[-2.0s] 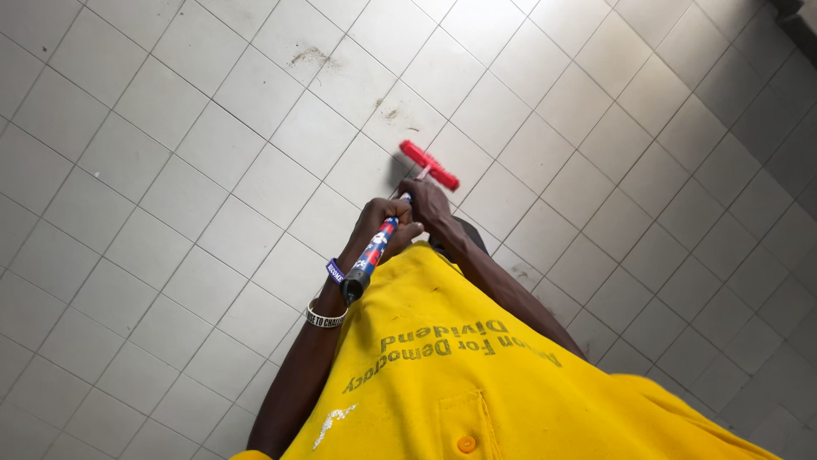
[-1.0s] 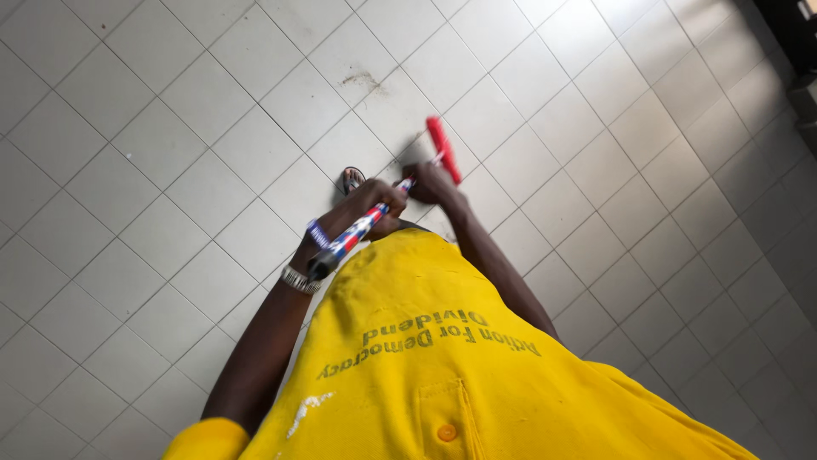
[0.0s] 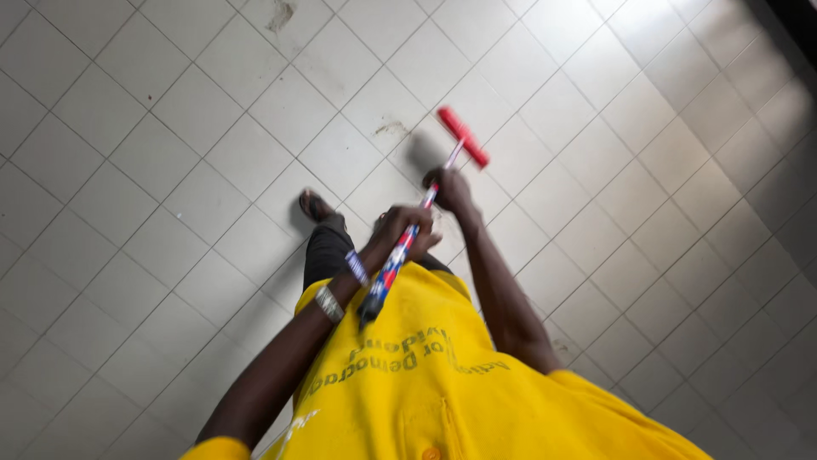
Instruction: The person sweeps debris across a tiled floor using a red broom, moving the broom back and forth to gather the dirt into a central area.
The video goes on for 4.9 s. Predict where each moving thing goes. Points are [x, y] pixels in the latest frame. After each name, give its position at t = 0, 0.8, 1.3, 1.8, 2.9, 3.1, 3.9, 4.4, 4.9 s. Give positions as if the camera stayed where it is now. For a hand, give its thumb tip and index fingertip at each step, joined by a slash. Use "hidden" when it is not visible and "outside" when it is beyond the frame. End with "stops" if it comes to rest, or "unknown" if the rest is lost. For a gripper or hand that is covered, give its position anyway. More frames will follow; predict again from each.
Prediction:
red broom with patterned handle: [431, 193] [326, 135] [331, 93] [266, 77] outside outside outside outside outside
left hand: [443, 230]/[425, 222] [318, 143]/[285, 138] [320, 97]/[301, 106] [232, 59]/[210, 76] outside outside outside outside outside
right hand: [432, 184]/[427, 182] [345, 151]/[345, 152] [345, 88]/[347, 88] [298, 98]/[300, 97] [272, 20]/[268, 18] outside outside outside outside

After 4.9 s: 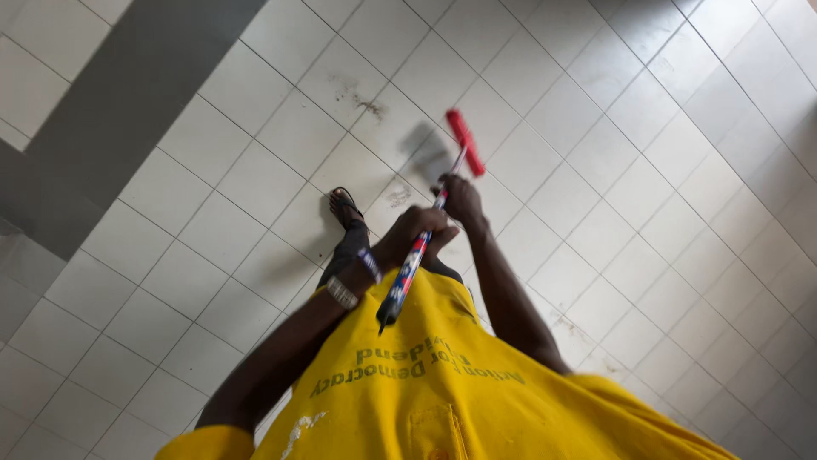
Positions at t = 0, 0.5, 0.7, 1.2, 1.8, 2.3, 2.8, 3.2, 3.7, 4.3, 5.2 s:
red broom with patterned handle: [440, 198] [385, 196] [368, 196] [386, 139] [315, 167] [298, 147] [299, 90] [302, 63] [203, 43] [109, 41] outside
left hand: [457, 229]/[432, 235] [403, 224]/[376, 229] [383, 222]/[350, 227] [393, 159]/[375, 162] [305, 189]/[281, 199] [296, 154]/[276, 164] [292, 96]/[274, 114] [302, 64]/[283, 82] [156, 9]/[153, 35] outside/[15, 21] outside
right hand: [434, 189]/[442, 180] [384, 197]/[386, 192] [369, 202]/[372, 197] [389, 146]/[389, 124] [327, 168]/[336, 165] [307, 157]/[314, 152] [306, 97]/[317, 93] [314, 83]/[307, 71] [241, 77]/[242, 67] [171, 76]/[173, 66] [4, 26]/outside

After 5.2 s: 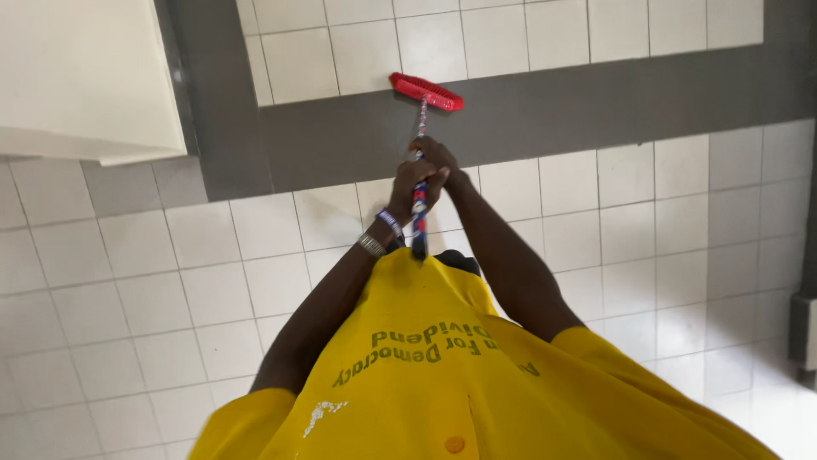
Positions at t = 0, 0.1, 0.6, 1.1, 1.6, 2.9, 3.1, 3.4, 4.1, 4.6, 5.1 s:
red broom with patterned handle: [419, 155] [401, 176] [374, 172] [368, 232] [401, 223] [478, 348] [438, 382] [486, 391] [448, 412] [488, 447] outside
left hand: [445, 172]/[429, 181] [427, 190]/[405, 211] [398, 181]/[385, 204] [394, 244]/[376, 267] [426, 259]/[400, 271] [490, 397]/[471, 394] [449, 443]/[443, 429] [477, 459]/[474, 452] outside outside outside
right hand: [414, 163]/[412, 150] [399, 183]/[398, 175] [365, 169]/[377, 173] [370, 230]/[371, 224] [396, 217]/[401, 209] [468, 327]/[467, 316] [436, 343]/[435, 337] [482, 355]/[479, 351] [431, 392]/[441, 378] [482, 413]/[497, 406] outside

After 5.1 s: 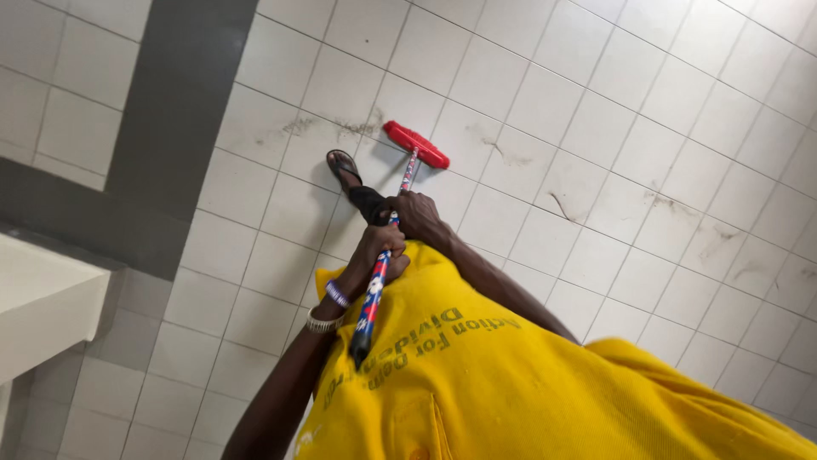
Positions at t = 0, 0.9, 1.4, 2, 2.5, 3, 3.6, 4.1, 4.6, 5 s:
red broom with patterned handle: [394, 218] [461, 233] [557, 179] [642, 227] [641, 231] [677, 255] [687, 331] outside outside outside
left hand: [401, 260]/[384, 257] [488, 266]/[473, 262] [575, 208]/[561, 205] [693, 267]/[682, 266] [685, 270]/[676, 270] [719, 303]/[709, 301] [744, 377]/[729, 377] outside outside outside
right hand: [393, 219]/[392, 212] [450, 227]/[452, 223] [537, 173]/[542, 156] [605, 223]/[598, 218] [601, 225]/[607, 222] [640, 236]/[639, 235] [642, 308]/[642, 305] [783, 345]/[782, 340] outside outside

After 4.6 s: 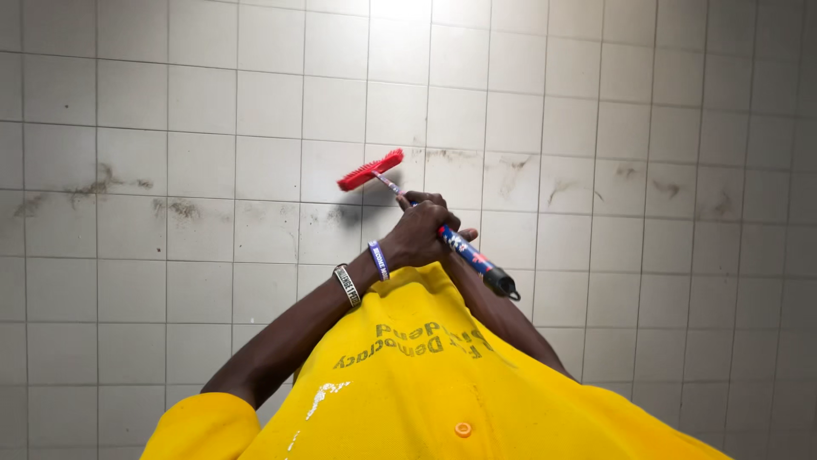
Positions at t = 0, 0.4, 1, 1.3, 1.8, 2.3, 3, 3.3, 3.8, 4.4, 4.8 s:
red broom with patterned handle: [423, 211] [467, 139] [469, 198] [464, 168] [457, 262] [536, 191] [624, 175] [623, 199] [603, 188] [536, 256] [597, 185]
left hand: [476, 231]/[447, 236] [508, 143]/[486, 163] [513, 212]/[489, 229] [497, 184]/[482, 197] [495, 284]/[476, 297] [568, 211]/[555, 215] [668, 195]/[660, 202] [681, 217]/[674, 222] [656, 212]/[646, 220] [591, 273]/[578, 285] [641, 208]/[630, 215]
right hand: [409, 201]/[420, 196] [442, 150]/[451, 142] [453, 196]/[452, 195] [462, 171]/[450, 153] [446, 260]/[453, 257] [523, 193]/[520, 188] [596, 179]/[593, 176] [593, 205]/[589, 203] [566, 195]/[572, 188] [518, 257]/[513, 254] [570, 189]/[572, 184]

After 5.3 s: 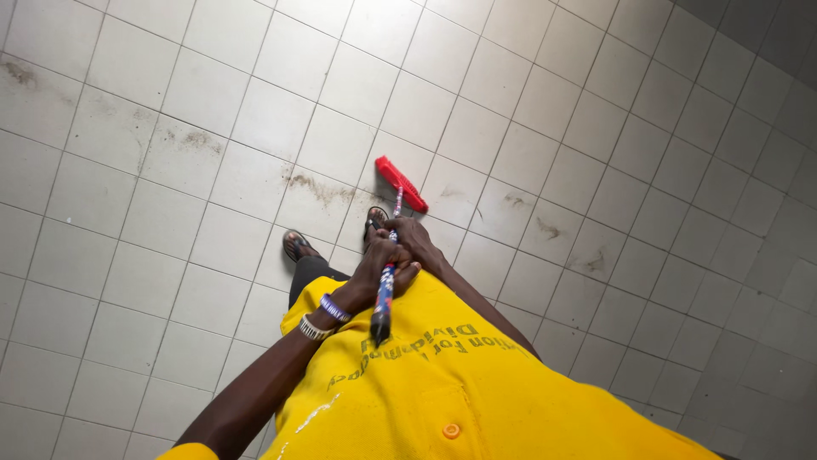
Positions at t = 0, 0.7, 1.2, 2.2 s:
red broom with patterned handle: [392, 236] [482, 228] [523, 288] [621, 284]
left hand: [419, 264]/[391, 270] [514, 248]/[493, 258] [561, 329]/[540, 337] [661, 318]/[639, 322]
right hand: [385, 231]/[389, 229] [472, 226]/[472, 221] [502, 273]/[506, 272] [598, 271]/[597, 269]

